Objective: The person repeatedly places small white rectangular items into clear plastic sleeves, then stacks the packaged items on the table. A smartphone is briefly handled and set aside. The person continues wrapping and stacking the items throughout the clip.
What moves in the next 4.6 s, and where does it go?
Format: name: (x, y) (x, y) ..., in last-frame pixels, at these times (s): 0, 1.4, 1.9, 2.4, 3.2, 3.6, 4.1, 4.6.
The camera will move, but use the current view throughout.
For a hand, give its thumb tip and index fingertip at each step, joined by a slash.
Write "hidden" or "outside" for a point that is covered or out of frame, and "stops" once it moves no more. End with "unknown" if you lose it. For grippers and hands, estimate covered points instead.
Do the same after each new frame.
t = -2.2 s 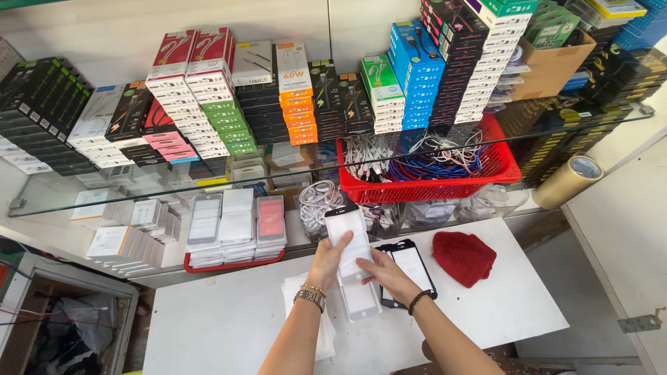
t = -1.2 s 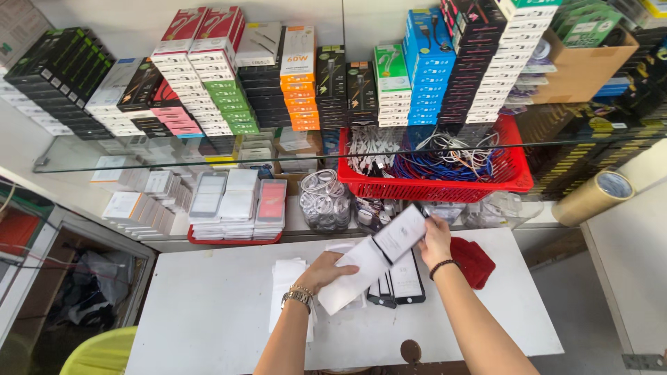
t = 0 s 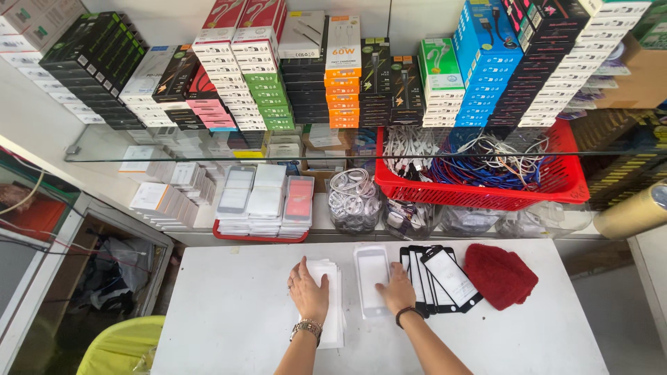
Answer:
black-framed screen protector: (372, 277) (379, 243) (393, 264) (394, 228) (449, 273) (457, 278) stops
black-framed screen protector: hidden hidden hidden hidden (375, 281) (375, 281) (387, 260) (384, 234)
thin white sleeve: hidden (379, 245) (391, 269) (383, 267) (339, 290) (330, 292) hidden hidden
thin white sleeve: hidden hidden hidden hidden hidden hidden (387, 262) (384, 239)
left hand: (326, 274)/(302, 254) (375, 223)/(382, 223) (392, 247)/(396, 249) (388, 240)/(391, 243) (340, 265)/(316, 263) (331, 268)/(313, 269) (340, 258)/(307, 243) (385, 220)/(388, 221)
right hand: (371, 283)/(391, 261) (389, 252)/(389, 246) (397, 221)/(394, 223) (410, 212)/(407, 210) (440, 274)/(454, 248) (365, 288)/(393, 254) (380, 258)/(386, 250) (396, 242)/(395, 239)

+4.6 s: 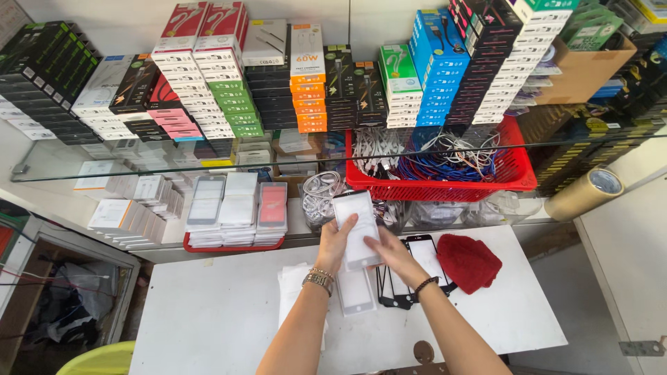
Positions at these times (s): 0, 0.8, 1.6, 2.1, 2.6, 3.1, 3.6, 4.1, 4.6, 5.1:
black-framed screen protector: (356, 228) (396, 235) (416, 266) (417, 271) (417, 271) (417, 271) (417, 271) hidden hidden hidden
black-framed screen protector: hidden hidden (353, 278) (351, 278) (357, 276) (337, 240) (378, 253) (421, 264) (417, 271) (412, 273)
black-framed screen protector: hidden hidden hidden hidden hidden (360, 285) (360, 285) (360, 285) (360, 285) (344, 276)
thin white sleeve: (357, 233) (385, 257) (305, 297) (298, 302) hidden hidden hidden hidden hidden hidden
thin white sleeve: hidden hidden hidden (351, 281) (358, 278) (339, 244) (370, 281) (348, 293) (305, 304) hidden
left hand: (357, 214)/(360, 215) (387, 254)/(383, 254) (309, 286)/(289, 271) (346, 276)/(334, 268) (357, 269)/(339, 261) (336, 218)/(341, 217) (384, 264)/(383, 261) (361, 272)/(355, 268) (307, 290)/(283, 276) (310, 290)/(289, 272)
right hand: (368, 234)/(367, 232) (416, 200)/(415, 199) (399, 247)/(405, 227) (350, 274)/(364, 268) (367, 261)/(370, 260) (347, 257)/(342, 250) (394, 215)/(391, 217) (424, 244)/(427, 220) (402, 255)/(408, 236) (342, 286)/(363, 262)

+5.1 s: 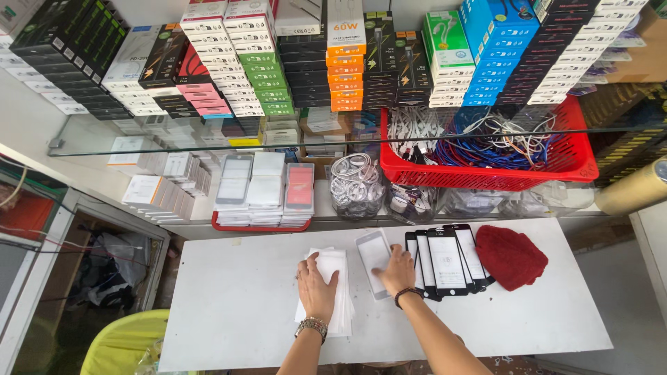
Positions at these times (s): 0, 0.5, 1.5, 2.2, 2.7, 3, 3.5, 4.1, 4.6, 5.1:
stack of loose white sleeves: (329, 293) (329, 293) (329, 293) (324, 281) (327, 266) (329, 246) (345, 257) (347, 249) (358, 246) (353, 257)
black-framed screen protector: (375, 262) (364, 224) (449, 261) stops
thin white sleeve: (375, 265) (367, 234) (331, 286) hidden hidden hidden hidden hidden hidden hidden
left hand: (337, 273)/(316, 254) (369, 220)/(371, 222) (333, 268)/(312, 264) (325, 266)/(313, 273) (303, 250)/(306, 252) (336, 262)/(332, 242) (348, 264)/(346, 243) (342, 233)/(338, 228) (355, 236)/(352, 230) (358, 243)/(347, 236)
right hand: (370, 270)/(392, 247) (372, 248)/(367, 242) (441, 248)/(458, 221) (340, 262)/(336, 269) (352, 275)/(350, 260) (343, 261)/(349, 241) (353, 264)/(357, 247) (371, 259)/(371, 253) (408, 246)/(378, 247) (364, 269)/(365, 251)

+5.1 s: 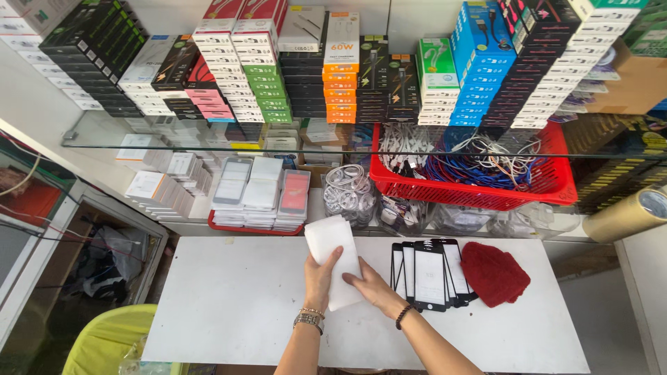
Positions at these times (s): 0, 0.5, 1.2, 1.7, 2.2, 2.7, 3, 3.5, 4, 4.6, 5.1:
stack of loose white sleeves: (335, 260) (305, 277) (292, 280) stops
banded bundle of white sleeves: (263, 182) (263, 182) (265, 177) (281, 176) (371, 267) stops
banded bundle of sleeved screen protectors: (231, 181) (231, 181) (231, 181) (231, 181) (231, 181) (230, 179) (228, 189) (232, 191) (329, 253) (316, 284) (316, 284)
left hand: (341, 247)/(332, 241) (305, 272)/(284, 255) (282, 201)/(252, 172) (276, 200)/(270, 181) (272, 208)/(242, 195) (245, 196)/(207, 180) (236, 204)/(202, 189) (228, 192)/(221, 197) (302, 275)/(284, 270) (293, 266)/(280, 248) (396, 268)/(389, 250)
right hand: (345, 273)/(349, 257) (321, 289)/(331, 267) (293, 248)/(302, 235) (298, 216)/(305, 208) (370, 260)/(380, 259) (296, 218)/(305, 199) (251, 203)/(258, 204) (249, 203)/(256, 203) (331, 236)/(333, 230) (311, 264)/(326, 259) (459, 278)/(464, 255)

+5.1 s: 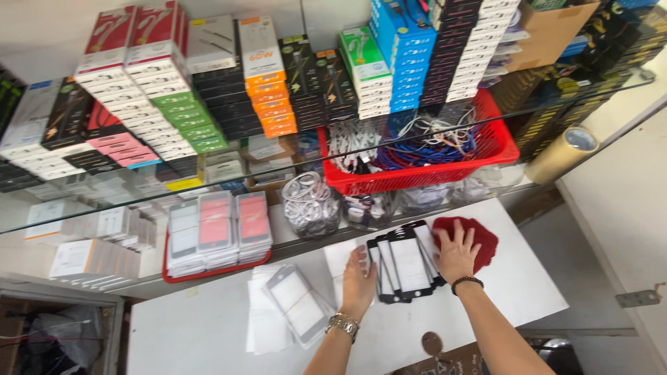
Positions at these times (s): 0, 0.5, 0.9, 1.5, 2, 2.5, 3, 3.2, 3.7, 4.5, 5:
red cloth: (469, 243) (508, 257) stops
stack of black-framed screen protectors: (405, 262) (407, 261) (393, 267) (402, 243) (401, 255) (395, 249) (377, 252) (382, 233) (363, 256) (371, 273) (380, 290)
left hand: (374, 263)/(362, 247) (398, 263)/(361, 254) (396, 259)/(372, 260) (404, 250)/(393, 233) (412, 262)/(380, 236) (416, 241)/(380, 243) (363, 231)/(368, 240) (367, 222)/(361, 233) (351, 236)/(364, 239) (359, 255)/(382, 252) (384, 280)/(393, 275)
right hand: (433, 252)/(432, 230) (417, 250)/(439, 237) (392, 267)/(408, 253) (415, 247)/(415, 230) (408, 269)/(414, 235) (395, 279)/(410, 240) (402, 262)/(391, 225) (394, 264)/(401, 223) (398, 258)/(400, 250) (391, 245)/(387, 241) (388, 206)/(376, 227)

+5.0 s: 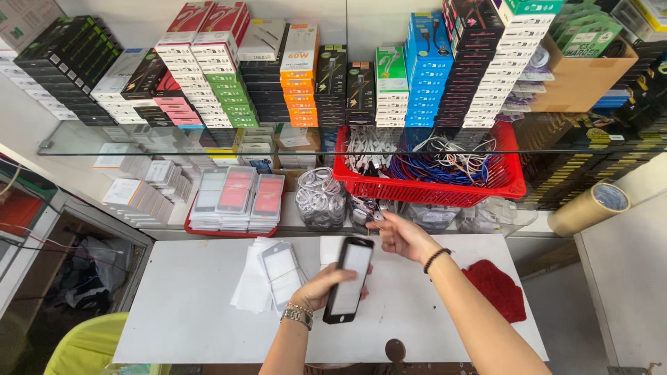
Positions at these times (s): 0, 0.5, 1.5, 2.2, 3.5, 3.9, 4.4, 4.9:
stack of black-framed screen protectors: (349, 279) (361, 262) (414, 259) stops
banded bundle of white sleeves: (330, 252) (330, 252) (330, 252) (323, 259) (270, 279) (263, 262) (322, 258) (325, 261)
left hand: (355, 272)/(368, 272) (363, 257)/(375, 247) (339, 254)/(320, 248) (296, 252)/(297, 248) (305, 297)/(316, 290) (280, 262)/(308, 264) (323, 288)/(324, 243) (325, 283)/(324, 268)
right hand: (380, 210)/(365, 226) (387, 254)/(388, 271) (397, 272)/(428, 261) (334, 265)/(354, 261) (313, 243)/(309, 247) (357, 266)/(355, 271) (367, 256)/(373, 262) (346, 268)/(350, 264)

